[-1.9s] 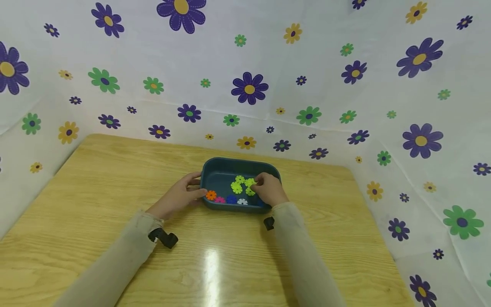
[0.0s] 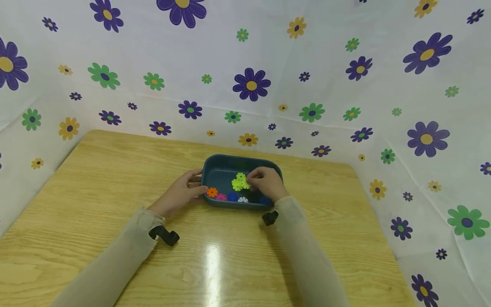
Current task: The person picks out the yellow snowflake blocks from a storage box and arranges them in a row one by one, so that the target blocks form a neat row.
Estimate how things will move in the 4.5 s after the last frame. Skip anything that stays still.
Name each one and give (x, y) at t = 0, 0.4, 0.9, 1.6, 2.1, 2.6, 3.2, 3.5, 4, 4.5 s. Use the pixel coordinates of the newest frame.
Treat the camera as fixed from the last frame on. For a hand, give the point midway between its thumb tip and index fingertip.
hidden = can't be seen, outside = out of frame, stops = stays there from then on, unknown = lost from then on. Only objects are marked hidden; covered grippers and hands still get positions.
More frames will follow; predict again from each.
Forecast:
yellow snowflake block: (245, 182) (266, 178) (298, 188) (288, 201) stops
right hand: (249, 179) (269, 175) (300, 185) (291, 196) (294, 196) (301, 186) (267, 170) (254, 175) (248, 182) (246, 184)

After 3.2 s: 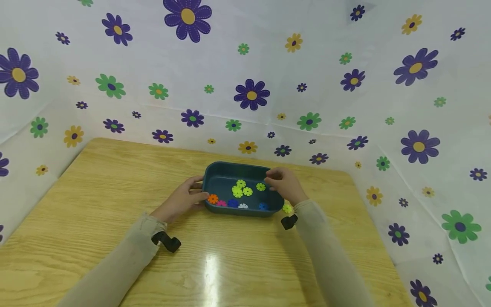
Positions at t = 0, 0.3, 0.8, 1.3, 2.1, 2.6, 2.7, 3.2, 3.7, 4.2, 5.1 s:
yellow snowflake block: (248, 191) (248, 191) (245, 192) (245, 192) (244, 192) (244, 189) (246, 188) (283, 185) (298, 207) stops
right hand: (266, 177) (253, 182) (248, 189) (246, 191) (247, 189) (248, 184) (249, 182) (285, 181) (299, 201) (296, 203) (292, 189)

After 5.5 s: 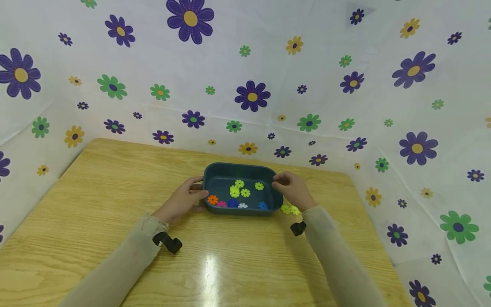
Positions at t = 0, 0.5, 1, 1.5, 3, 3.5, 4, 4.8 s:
yellow snowflake block: (245, 193) (245, 193) (245, 193) (245, 193) (272, 182) (304, 203) (302, 208) (301, 210)
right hand: (273, 181) (256, 180) (247, 189) (245, 192) (275, 179) (305, 198) (304, 205) (299, 194)

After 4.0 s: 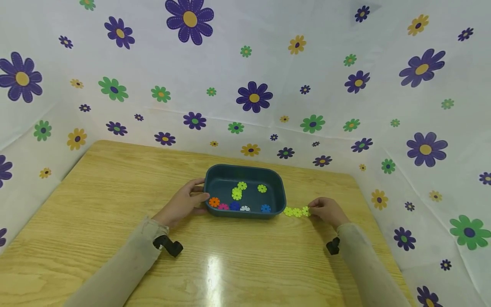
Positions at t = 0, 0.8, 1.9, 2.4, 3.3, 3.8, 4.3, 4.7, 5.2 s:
yellow snowflake block: (237, 195) (237, 195) (237, 195) (235, 193) (234, 189) (235, 189) (266, 183) (305, 193) (312, 210)
right hand: (308, 207) (303, 196) (245, 185) (237, 190) (238, 187) (239, 185) (268, 180) (306, 189) (312, 205)

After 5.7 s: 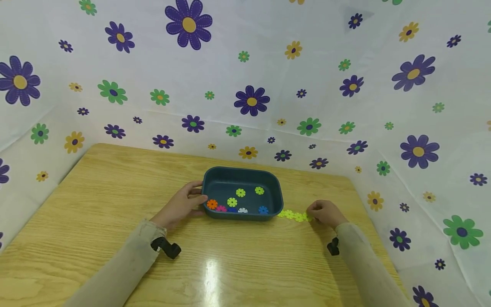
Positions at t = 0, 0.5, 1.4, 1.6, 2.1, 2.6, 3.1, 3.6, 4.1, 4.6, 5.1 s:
yellow snowflake block: (232, 202) (232, 202) (232, 202) (232, 202) (234, 203) (235, 206) (236, 206) (236, 204) (236, 200) (264, 187) (318, 199)
right hand: (307, 211) (304, 191) (253, 187) (243, 190) (235, 196) (233, 203) (235, 201) (235, 197) (236, 194) (263, 180) (314, 191)

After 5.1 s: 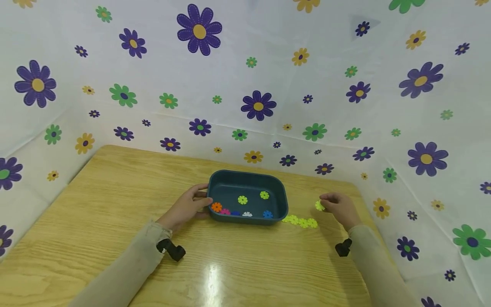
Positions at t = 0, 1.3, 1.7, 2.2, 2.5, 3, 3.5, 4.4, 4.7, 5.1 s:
yellow snowflake block: (320, 206) (320, 223) stops
right hand: (318, 198) (319, 214) (319, 203) (297, 188) (275, 185) (249, 193) (244, 199) (245, 201) (246, 196) (249, 189)

